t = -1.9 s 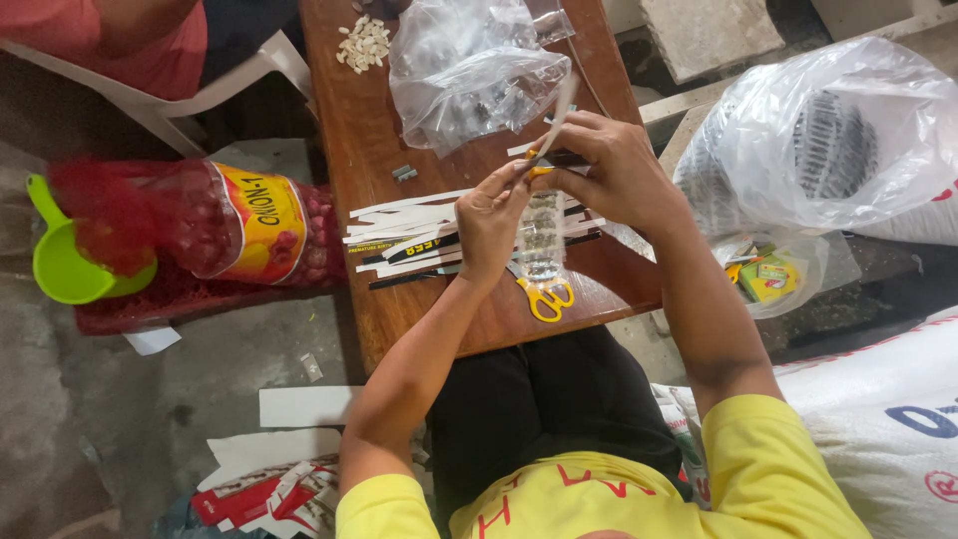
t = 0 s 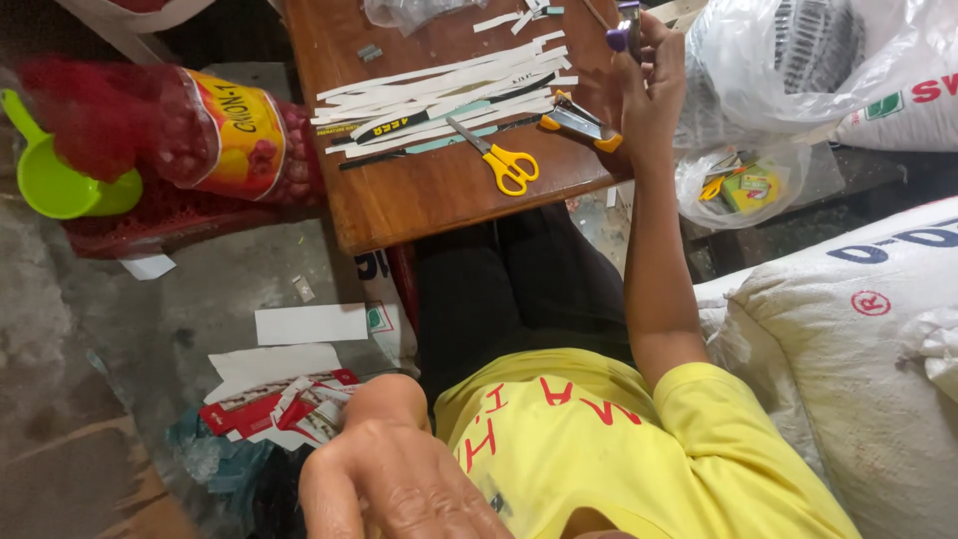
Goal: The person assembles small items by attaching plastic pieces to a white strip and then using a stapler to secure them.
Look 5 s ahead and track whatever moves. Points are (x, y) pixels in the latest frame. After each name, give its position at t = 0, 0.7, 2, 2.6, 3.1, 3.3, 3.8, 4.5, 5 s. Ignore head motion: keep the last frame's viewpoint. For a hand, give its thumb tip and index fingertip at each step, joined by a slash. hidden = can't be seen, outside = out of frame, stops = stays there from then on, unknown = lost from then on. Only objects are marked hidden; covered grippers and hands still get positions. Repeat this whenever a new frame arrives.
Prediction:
white strip with clear plastic packets attached: hidden (523, 444) (486, 27) (473, 25) (467, 27) (475, 29) (484, 32) outside outside
purple and metal stapler: (627, 30) (616, 57) outside outside outside outside outside (539, 53) (539, 53)
left hand: outside (369, 466)/(398, 480) outside outside outside outside outside outside outside
right hand: (623, 58)/(635, 22) (589, 75)/(633, 28) outside outside outside outside outside outside outside

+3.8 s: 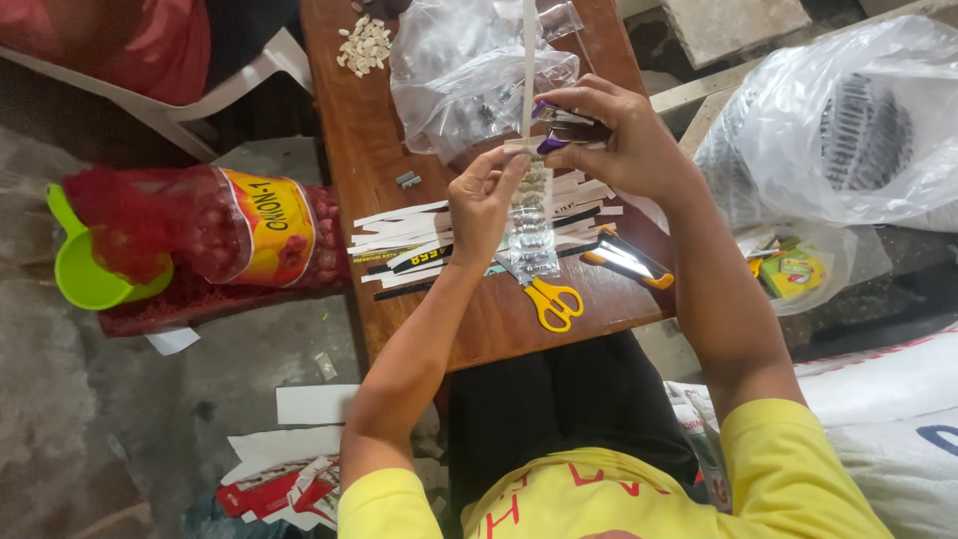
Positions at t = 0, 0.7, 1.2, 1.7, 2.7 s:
white strip with clear plastic packets attached: (528, 198) (418, 157) (393, 153) (430, 164) (519, 190)
purple and metal stapler: (563, 127) (577, 188) stops
left hand: (525, 161)/(524, 149) (383, 129)/(378, 123) (346, 127)/(350, 121) (402, 133)/(398, 124) (510, 159)/(511, 156)
right hand: (542, 166)/(536, 102) (533, 122)/(531, 107) (509, 99)/(495, 91) (528, 100)/(510, 88) (568, 111)/(562, 110)

